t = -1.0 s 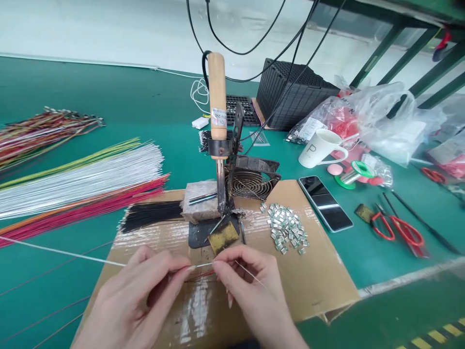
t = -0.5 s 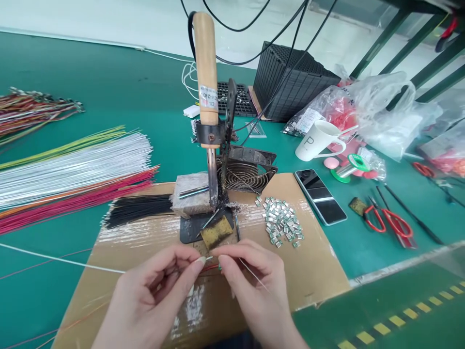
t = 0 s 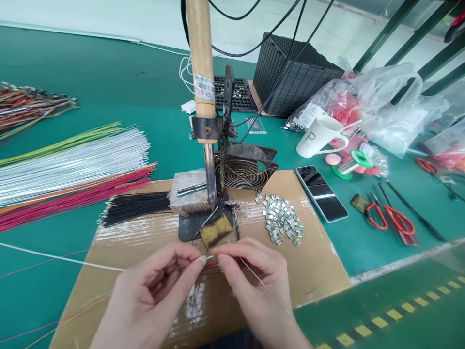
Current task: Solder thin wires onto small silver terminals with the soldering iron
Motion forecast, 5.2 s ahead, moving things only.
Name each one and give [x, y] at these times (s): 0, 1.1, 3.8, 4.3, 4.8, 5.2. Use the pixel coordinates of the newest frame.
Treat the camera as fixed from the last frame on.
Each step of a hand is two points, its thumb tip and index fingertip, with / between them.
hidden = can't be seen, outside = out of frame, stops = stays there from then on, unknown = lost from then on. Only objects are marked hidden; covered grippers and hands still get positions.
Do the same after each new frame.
thin white wire: [65, 259] hidden hidden hidden [90, 255] [100, 243]
small white connector holder: [203, 259] hidden hidden hidden [201, 238] [204, 232]
silver solder wire: [254, 274] [263, 269] hidden hidden [237, 268] [243, 266]
right hand: [220, 259]/[208, 251] [215, 256]/[216, 268] unknown

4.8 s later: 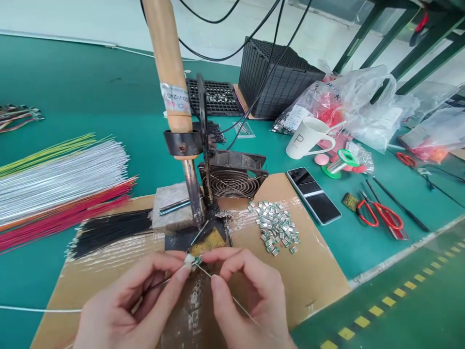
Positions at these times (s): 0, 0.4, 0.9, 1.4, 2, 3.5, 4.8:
thin white wire: [44, 310] [58, 292] [71, 276] [71, 273] [72, 266] [71, 268] [67, 270]
small white connector holder: [190, 261] [193, 254] [195, 241] [194, 236] stops
silver solder wire: [231, 296] [237, 293] [237, 277] [234, 267] [235, 264] [236, 266] [237, 268]
small silver terminal with colored leads: [197, 263] [200, 256] [201, 242] [200, 237] [199, 232] stops
left hand: [187, 274]/[182, 274] [187, 265]/[183, 273] [193, 248]/[191, 254] [187, 245]/[183, 250] [207, 236]/[195, 232] [194, 243]/[188, 241] [188, 246]/[180, 243]
right hand: [214, 283]/[216, 293] [219, 274]/[221, 283] [220, 263]/[222, 271] [218, 256]/[220, 261] [217, 253]/[218, 258] [217, 253]/[220, 260] [219, 253]/[220, 261]

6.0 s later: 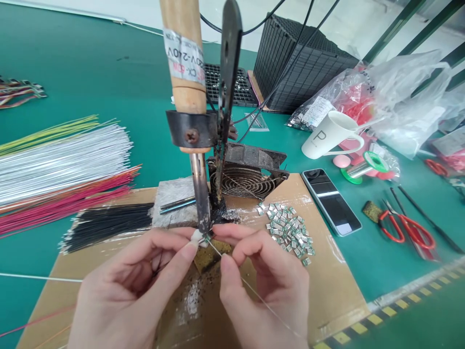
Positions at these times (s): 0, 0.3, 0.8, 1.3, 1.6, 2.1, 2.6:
thin white wire: [45, 278] [48, 278] [49, 278] [50, 277] [53, 277] stops
left hand: [190, 254]/[180, 250] [194, 248]/[185, 245] [196, 255]/[186, 250] [202, 237]/[196, 236] [194, 253]/[184, 249] [193, 256]/[181, 251] [195, 254]/[184, 248]

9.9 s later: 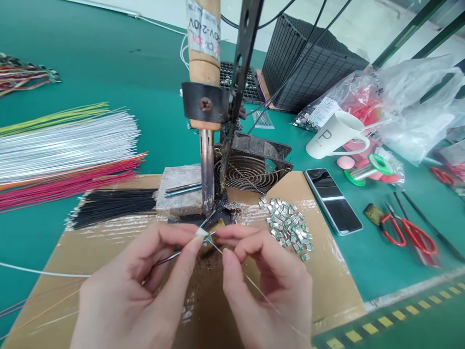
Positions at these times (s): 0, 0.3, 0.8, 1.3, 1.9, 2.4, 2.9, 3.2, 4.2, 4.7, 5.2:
thin white wire: [47, 272] [53, 261] [58, 250] [62, 246] [61, 245] [59, 245] stops
small white connector holder: [201, 234] [203, 224] [201, 219] stops
silver solder wire: [248, 280] [253, 273] [255, 268] stops
small silver terminal with colored leads: [208, 238] [209, 228] [208, 223] stops
left hand: [200, 248]/[187, 246] [198, 238]/[188, 235] [198, 232]/[187, 228] [200, 229]/[192, 228] [200, 229]/[191, 228] [200, 225]/[191, 225] [197, 229]/[188, 227] stops
right hand: [228, 257]/[229, 272] [229, 246]/[227, 260] [225, 242]/[227, 255] [225, 240]/[227, 252] [226, 241]/[227, 254] [227, 240]/[228, 254] [225, 242]/[227, 253] stops

